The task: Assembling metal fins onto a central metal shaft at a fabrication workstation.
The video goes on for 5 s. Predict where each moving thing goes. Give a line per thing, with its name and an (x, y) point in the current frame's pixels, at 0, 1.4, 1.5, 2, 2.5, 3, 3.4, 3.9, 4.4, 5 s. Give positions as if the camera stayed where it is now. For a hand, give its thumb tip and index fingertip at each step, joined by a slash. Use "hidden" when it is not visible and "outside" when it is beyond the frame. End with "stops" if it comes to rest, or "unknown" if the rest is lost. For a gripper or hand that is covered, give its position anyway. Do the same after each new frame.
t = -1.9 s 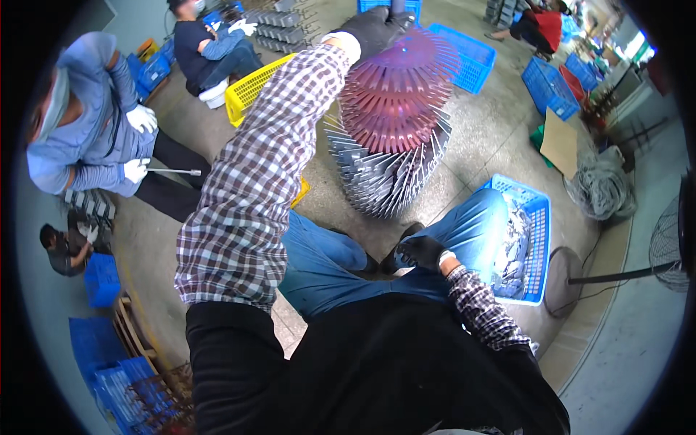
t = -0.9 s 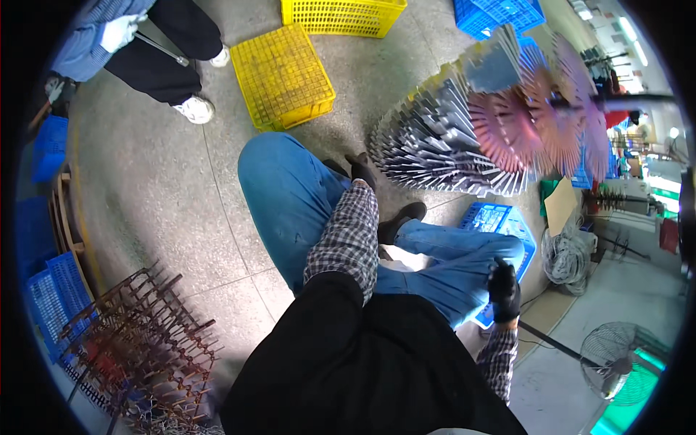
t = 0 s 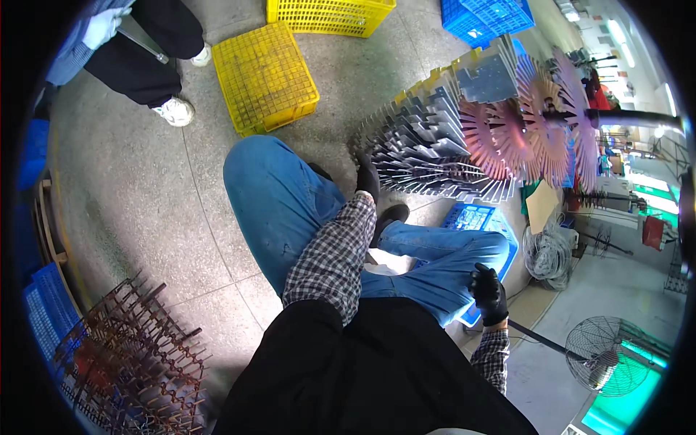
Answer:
left hand: (364, 151)/(379, 145) (414, 137)/(418, 108) (421, 105)/(423, 79) (454, 93)/(461, 72) (457, 109)/(462, 80) (465, 129)/(492, 97) (474, 131)/(488, 96) (460, 132)/(473, 98) (400, 139)/(404, 104) (535, 114)/(573, 89)

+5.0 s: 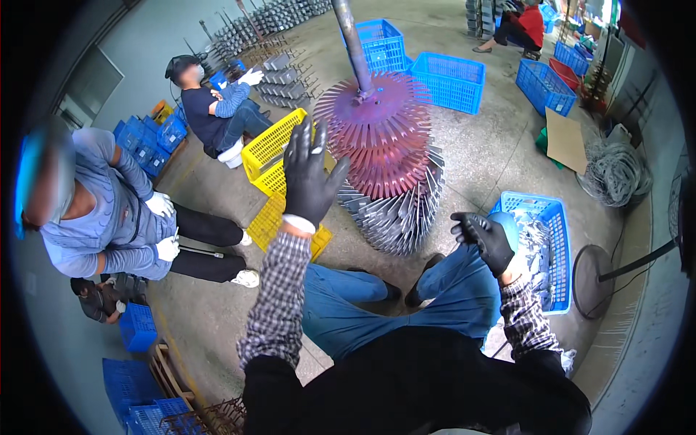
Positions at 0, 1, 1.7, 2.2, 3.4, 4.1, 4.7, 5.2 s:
T-handle socket wrench: (500, 349) (500, 349) (503, 344) (504, 342) (547, 282) (362, 172) (469, 227) (524, 352)
left hand: (335, 154)/(322, 122) (278, 90)/(291, 77) (405, 242)/(408, 245) (387, 257)/(390, 266) (387, 282)/(399, 285) (331, 91)/(341, 81) (343, 78)/(351, 63) (364, 62)/(375, 63)
right hand: (471, 218)/(457, 217) (515, 345)/(515, 348) (485, 355)/(484, 363) (482, 356)/(480, 361) (553, 334)/(568, 309) (375, 217)/(382, 185) (511, 306)/(502, 285) (511, 365)/(514, 356)

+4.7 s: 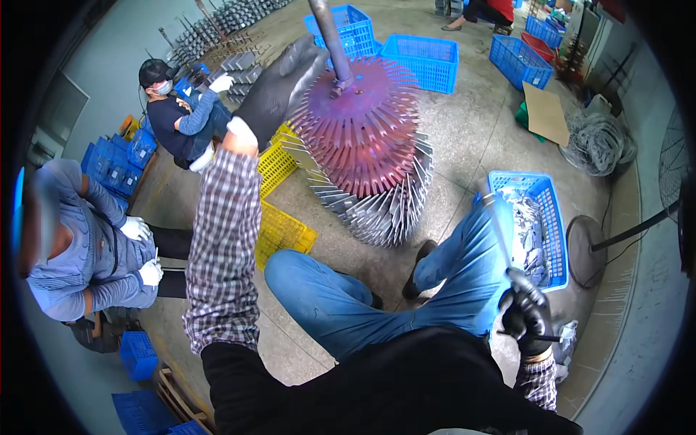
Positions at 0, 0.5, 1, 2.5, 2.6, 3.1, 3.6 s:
T-handle socket wrench: (501, 241) (530, 331) (502, 328) stops
left hand: (317, 66)/(325, 49) (340, 47)/(351, 47) (338, 42)/(349, 46) (362, 54)/(363, 61) (363, 54)/(364, 62) (359, 50)/(365, 54) (352, 53)/(358, 55)
right hand: (522, 296)/(510, 275) (518, 343)/(519, 333) (523, 307)/(522, 303) (415, 161)/(415, 178) (411, 162)/(413, 179) (413, 163)/(420, 177) (413, 162)/(425, 176)

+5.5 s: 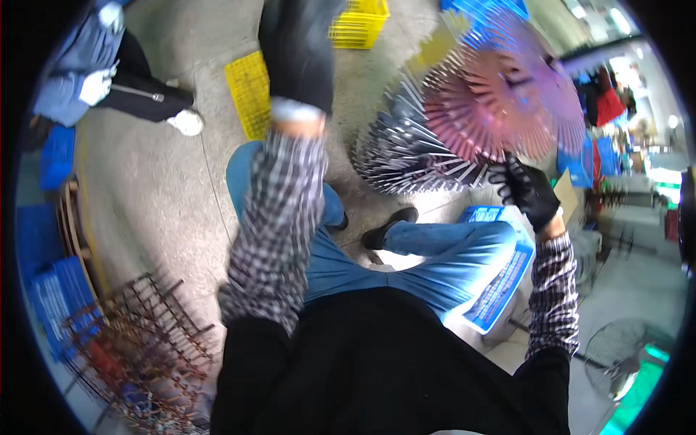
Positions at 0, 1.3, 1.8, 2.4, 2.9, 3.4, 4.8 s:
metal shaft rack with purple discs and fins: (478, 117) (480, 124) (471, 121) (469, 124) (488, 115) (490, 115) (517, 114)
left hand: (331, 7)/(320, 11) (370, 160)/(391, 162) (360, 153)/(387, 158) (361, 151)/(384, 155) (311, 111)/(325, 108) (567, 99)/(575, 79) (533, 91)/(558, 75)
right hand: (514, 157)/(495, 169) (530, 173)/(518, 177) (524, 168)/(512, 175) (523, 166)/(511, 176) (506, 169)/(505, 184) (510, 164)/(498, 180) (503, 148)/(500, 154)

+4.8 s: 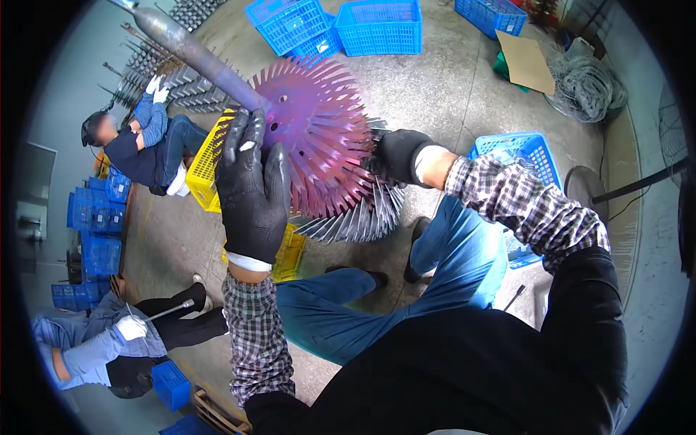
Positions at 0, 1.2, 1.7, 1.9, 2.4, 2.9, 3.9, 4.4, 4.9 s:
metal shaft rack with purple discs and fins: (321, 147) (326, 149) (320, 152) (317, 152) (314, 149) (305, 165) stops
left hand: (278, 152)/(267, 116) (273, 153)/(266, 114) (223, 113)/(221, 92) (236, 112)/(229, 86) (236, 105)/(237, 86) (243, 102)/(258, 103) (258, 102)/(261, 99) (249, 95)/(260, 91) (249, 110)/(252, 92)
right hand: (367, 156)/(380, 154) (371, 146)/(387, 153) (362, 140)/(367, 155) (363, 150)/(371, 160) (366, 162)/(360, 174) (371, 185)/(365, 200) (368, 187)/(384, 187) (369, 179)/(383, 189) (367, 169)/(380, 185)

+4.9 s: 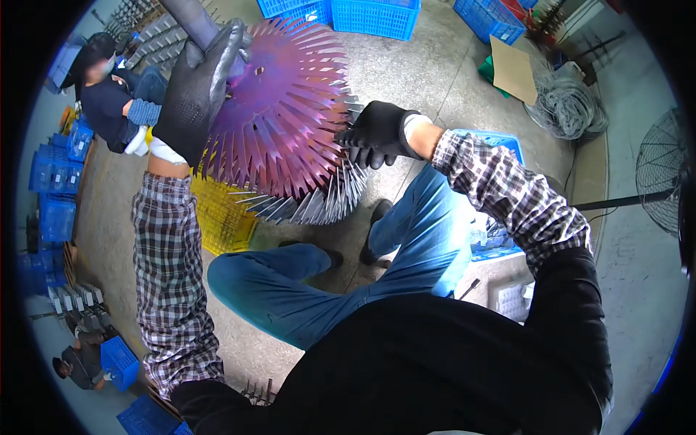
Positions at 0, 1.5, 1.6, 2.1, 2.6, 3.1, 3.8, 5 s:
metal shaft rack with purple discs and fins: (285, 122) (285, 123) (282, 123) (300, 124) stops
left hand: (238, 47)/(245, 30) (208, 48)/(225, 57) (206, 49)/(223, 59) (229, 54)/(241, 52) (242, 41)/(264, 50) (245, 34)/(259, 54) (236, 34)/(253, 54) (222, 47)/(235, 56)
right hand: (347, 135)/(358, 153) (339, 124)/(330, 136) (337, 127)/(328, 139) (340, 167)/(332, 181) (343, 158)/(350, 176) (354, 151)/(358, 164) (351, 142)/(361, 155) (337, 140)/(345, 152)

